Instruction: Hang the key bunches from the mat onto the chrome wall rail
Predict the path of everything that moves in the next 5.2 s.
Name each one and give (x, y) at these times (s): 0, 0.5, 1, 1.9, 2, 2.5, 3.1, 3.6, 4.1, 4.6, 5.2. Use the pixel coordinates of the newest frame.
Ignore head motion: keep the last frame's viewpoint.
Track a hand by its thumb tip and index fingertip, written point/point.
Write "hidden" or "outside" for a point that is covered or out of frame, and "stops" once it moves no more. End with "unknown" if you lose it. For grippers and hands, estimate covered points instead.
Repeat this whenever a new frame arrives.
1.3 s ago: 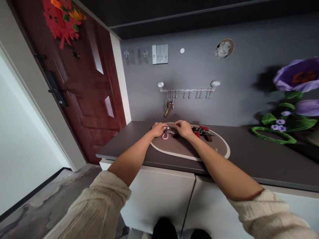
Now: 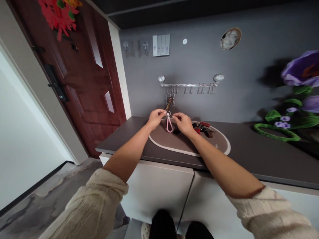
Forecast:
key bunch with pink loop strap: (169, 123) (172, 121) (175, 121) (180, 104) (180, 102) (179, 100) (178, 103) stops
left hand: (167, 112)/(167, 113) (168, 111)/(169, 111) (169, 111)/(170, 111) (169, 115)/(170, 118) (169, 115)/(170, 118) (168, 115)/(169, 117) (167, 115)/(169, 117) (167, 115)/(168, 116) (169, 123)/(170, 123) (167, 126)/(167, 127) (170, 121)/(170, 123)
right hand: (174, 116)/(172, 116) (173, 114)/(172, 115) (175, 112)/(175, 114) (181, 94)/(180, 97) (181, 92)/(180, 94) (179, 89)/(177, 93) (179, 94)/(177, 97) (181, 96)/(180, 96) (179, 115)/(178, 115) (175, 126)/(173, 127) (173, 125)/(174, 125)

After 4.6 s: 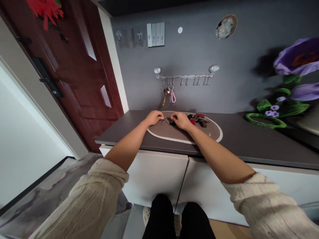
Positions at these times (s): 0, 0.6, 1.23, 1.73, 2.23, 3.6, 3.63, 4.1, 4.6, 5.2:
small bunch of silver keys: (165, 121) (167, 119) (170, 115) (174, 110) (178, 94) (178, 92) (178, 92) hidden hidden hidden
left hand: (164, 118)/(164, 119) (166, 113)/(167, 115) (170, 111)/(169, 112) (169, 111)/(170, 114) (169, 112)/(169, 115) (169, 113)/(170, 116) (169, 113)/(170, 116) (170, 112)/(171, 112) (173, 121)/(173, 121) (171, 121)/(172, 121)
right hand: (171, 117)/(170, 119) (170, 116)/(170, 116) (171, 112)/(172, 113) (177, 107)/(177, 109) (180, 88)/(180, 88) (179, 91)/(178, 90) (179, 91)/(178, 90) (184, 101)/(182, 100) (183, 119)/(180, 117) (182, 121)/(178, 120)

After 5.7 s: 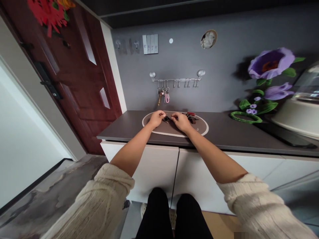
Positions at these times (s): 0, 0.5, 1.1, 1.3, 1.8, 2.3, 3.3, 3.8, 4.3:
small black-headed key bunch: (166, 119) (167, 120) (170, 117) (172, 115) (175, 97) (175, 90) (174, 92) stops
left hand: (165, 115)/(166, 116) (169, 114)/(167, 116) (171, 113)/(170, 115) (172, 110)/(171, 112) (171, 110)/(171, 114) (171, 112)/(171, 116) (170, 113)/(171, 115) (173, 118)/(173, 118) (171, 119)/(172, 120)
right hand: (172, 118)/(171, 117) (171, 117)/(169, 117) (174, 114)/(172, 115) (176, 111)/(174, 112) (178, 94)/(177, 95) (178, 87)/(177, 87) (180, 92)/(179, 93) (181, 109)/(179, 109) (178, 117)/(176, 117)

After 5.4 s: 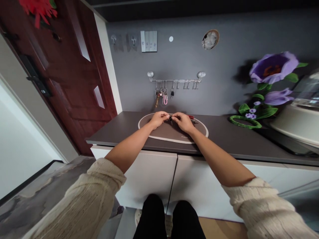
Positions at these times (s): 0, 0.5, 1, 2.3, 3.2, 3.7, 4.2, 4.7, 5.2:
small black-headed key bunch: (170, 118) (171, 118) (174, 115) (179, 93) stops
key bunch with red strap: (182, 124) (182, 124) (182, 124) (182, 124) (182, 124) (182, 124) (182, 124) (179, 123) (176, 120)
left hand: (170, 116)/(170, 117) (170, 116)/(171, 117) (168, 117)/(169, 118) (171, 118)/(172, 121) (169, 119)/(170, 121) (174, 121)/(177, 119) (176, 123)/(179, 123) (176, 120)/(177, 120) (175, 114)/(175, 114)
right hand: (173, 118)/(171, 118) (173, 116)/(172, 117) (176, 113)/(175, 114) (181, 90)/(180, 89) (187, 98)/(185, 97) (187, 115)/(186, 113) (187, 120)/(183, 119) stops

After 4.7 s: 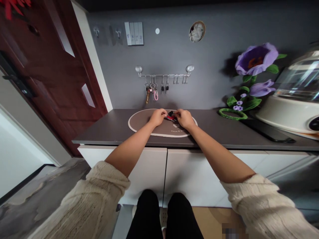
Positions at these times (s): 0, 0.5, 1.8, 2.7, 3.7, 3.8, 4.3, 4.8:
key bunch with red strap: (169, 118) (167, 115) (167, 111) (172, 102) (176, 87) (176, 87) (176, 91) (175, 91)
left hand: (166, 115)/(168, 115) (165, 109)/(165, 109) (164, 105)/(163, 105) (169, 109)/(169, 108) (168, 110)/(168, 114) stops
right hand: (177, 115)/(174, 114) (175, 116)/(172, 114) (174, 109)/(173, 109) (172, 92)/(173, 94) (178, 78)/(176, 79) (178, 79)/(176, 79) (178, 82)/(176, 83) (178, 83)/(176, 84)

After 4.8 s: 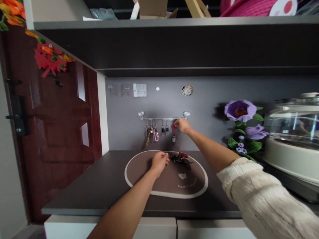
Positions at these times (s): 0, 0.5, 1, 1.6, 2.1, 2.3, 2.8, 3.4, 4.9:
key bunch with metal ring and dark fob: (175, 158) (175, 158) (175, 158) (173, 159) (173, 160) (173, 160) (173, 158) (173, 157) (182, 135)
left hand: (168, 153)/(168, 158) (165, 151)/(166, 156) (164, 152)/(164, 156) (166, 154)/(166, 157) (166, 154)/(166, 157) (166, 154)/(166, 156) (170, 154)/(170, 154) (170, 151)/(171, 152) (169, 153)/(169, 155)
right hand: (176, 126)/(174, 126) (176, 129)/(174, 128) (175, 155)/(173, 155) (176, 159)/(176, 161) (176, 156)/(175, 158) (175, 156)/(174, 157) (174, 152)/(174, 155) (174, 149)/(174, 151) (182, 127)/(183, 128)

